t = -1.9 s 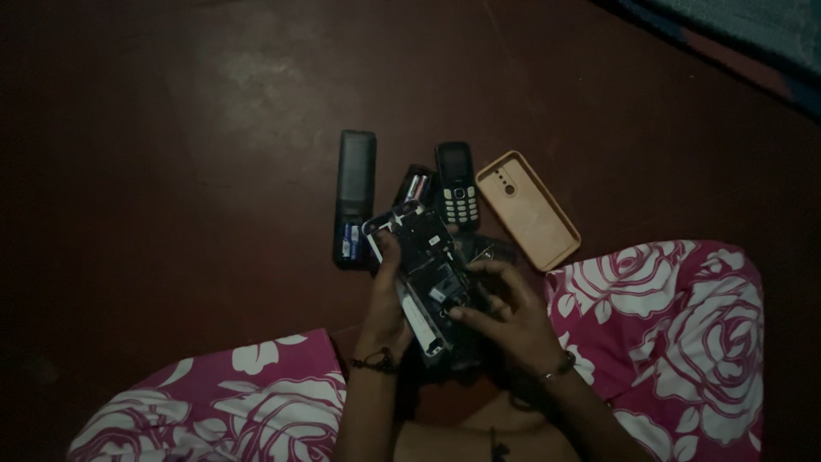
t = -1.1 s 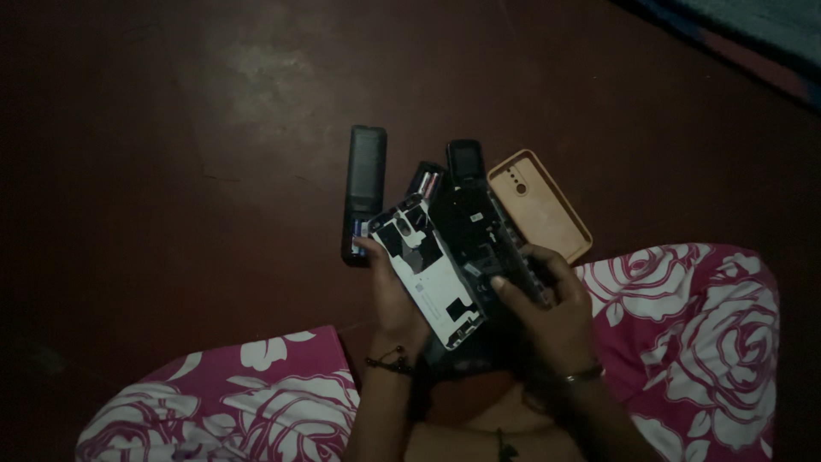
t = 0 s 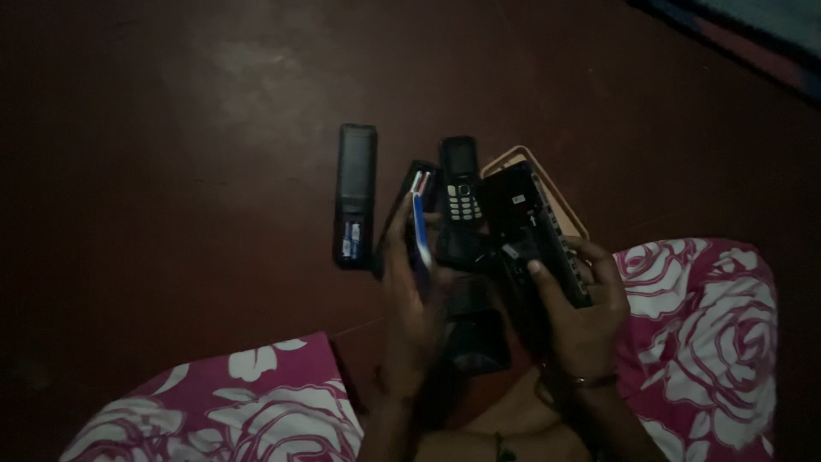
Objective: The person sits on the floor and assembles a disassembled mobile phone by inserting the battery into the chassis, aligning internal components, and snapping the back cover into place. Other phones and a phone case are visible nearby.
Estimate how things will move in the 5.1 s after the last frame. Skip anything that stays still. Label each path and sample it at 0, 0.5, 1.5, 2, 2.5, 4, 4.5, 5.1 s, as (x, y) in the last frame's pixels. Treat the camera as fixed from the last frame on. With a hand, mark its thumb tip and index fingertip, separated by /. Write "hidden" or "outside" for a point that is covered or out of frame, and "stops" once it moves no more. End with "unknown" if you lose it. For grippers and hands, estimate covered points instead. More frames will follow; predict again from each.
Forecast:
phone back cover with white inside: (422, 246) (403, 260) (414, 266) (415, 262) (407, 275) hidden hidden hidden
black smartphone body with screen: (531, 241) (520, 239) (510, 249) (497, 244) (431, 258) (427, 272) (413, 263) (416, 261)
left hand: (456, 273)/(408, 207) (406, 242)/(402, 200) (393, 235)/(431, 210) (357, 229)/(415, 213) (354, 232)/(424, 203) (361, 232)/(437, 208) (367, 228)/(424, 204) (389, 230)/(432, 215)
right hand: (534, 265)/(561, 240) (525, 268)/(549, 244) (530, 263)/(519, 236) (507, 284)/(528, 242) (475, 328)/(446, 277) (463, 290)/(484, 229) (476, 307)/(454, 290) (475, 302)/(462, 286)

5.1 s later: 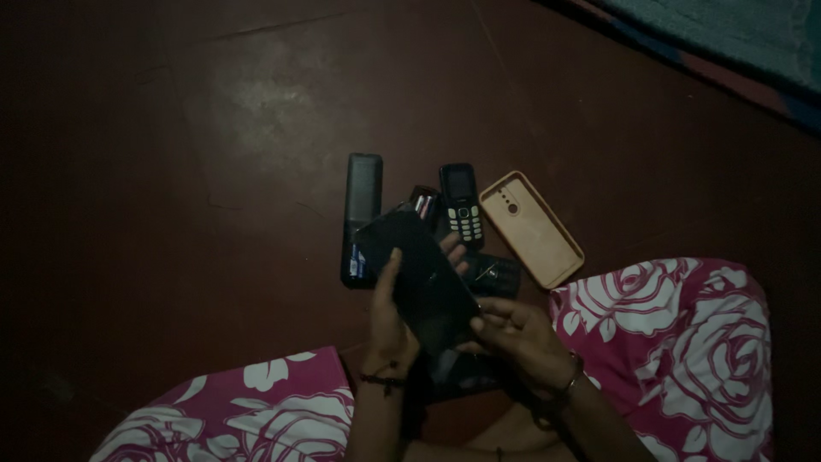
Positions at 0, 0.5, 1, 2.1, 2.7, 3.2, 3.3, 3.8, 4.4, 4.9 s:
black smartphone body with screen: (418, 281) (426, 281) (427, 281) (425, 282) (430, 280) (434, 284) stops
left hand: (392, 252)/(433, 237) (401, 251)/(432, 236) (397, 249)/(441, 237) (385, 252)/(436, 239) (388, 254)/(445, 242) (390, 254)/(453, 245) (390, 254)/(450, 243) (392, 256)/(448, 249) (387, 257)/(439, 248) (384, 260)/(434, 244)
right hand: (476, 321)/(464, 305) (449, 341)/(451, 293) (449, 341)/(472, 277) (443, 330)/(440, 282) (471, 301)/(457, 281) (467, 292)/(467, 276) (459, 300)/(463, 287) (463, 291)/(466, 279) (461, 302)/(461, 294) (451, 314)/(450, 307)

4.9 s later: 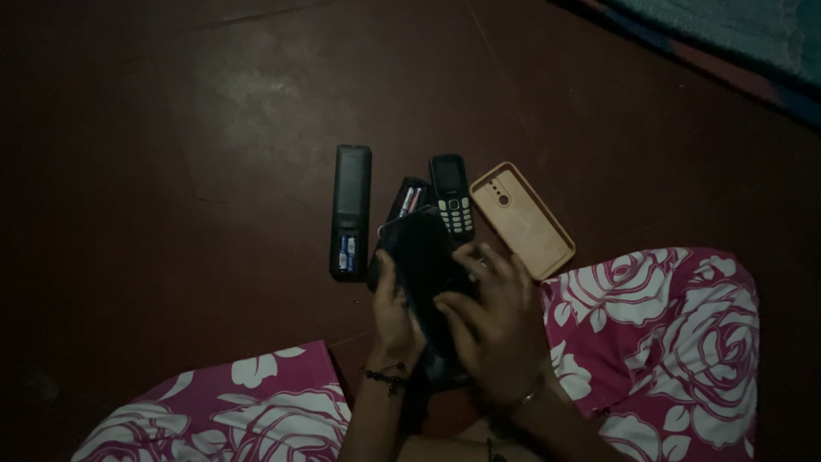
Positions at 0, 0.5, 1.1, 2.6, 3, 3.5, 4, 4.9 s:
phone back cover with white inside: hidden hidden hidden hidden (426, 284) (433, 284) (412, 299) (385, 316)
black smartphone body with screen: (428, 278) (424, 277) (427, 273) (441, 275) (442, 277) (450, 283) (454, 273) (443, 308)
left hand: (378, 251)/(428, 235) (364, 248)/(433, 227) (368, 249)/(433, 233) (396, 253)/(452, 255) (409, 245)/(451, 262) (418, 258)/(445, 248) (364, 266)/(420, 256) (322, 293)/(377, 261)
right hand: (447, 305)/(445, 298) (526, 257)/(486, 257) (516, 263)/(487, 261) (427, 345)/(468, 258) (436, 352)/(456, 274) (449, 348)/(458, 280) (478, 314)/(465, 271) (463, 314)/(441, 276)

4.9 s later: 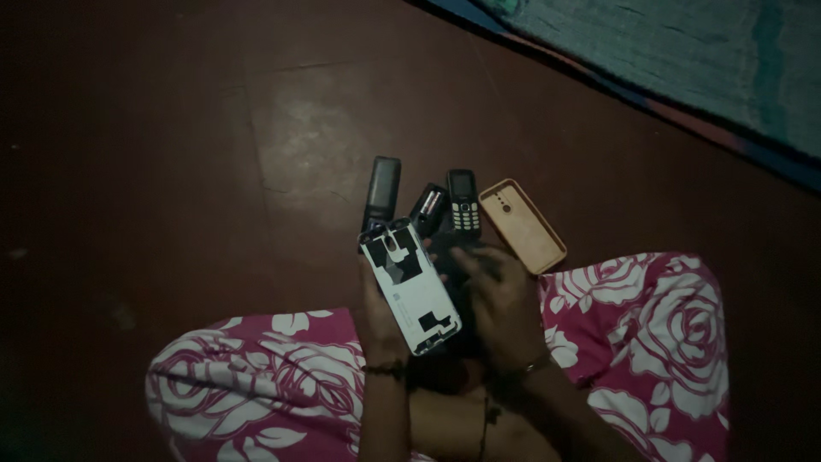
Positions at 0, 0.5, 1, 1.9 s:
right hand: (474, 289)/(459, 254) (426, 309)/(402, 277) (501, 289)/(467, 255) (503, 297)/(508, 297)

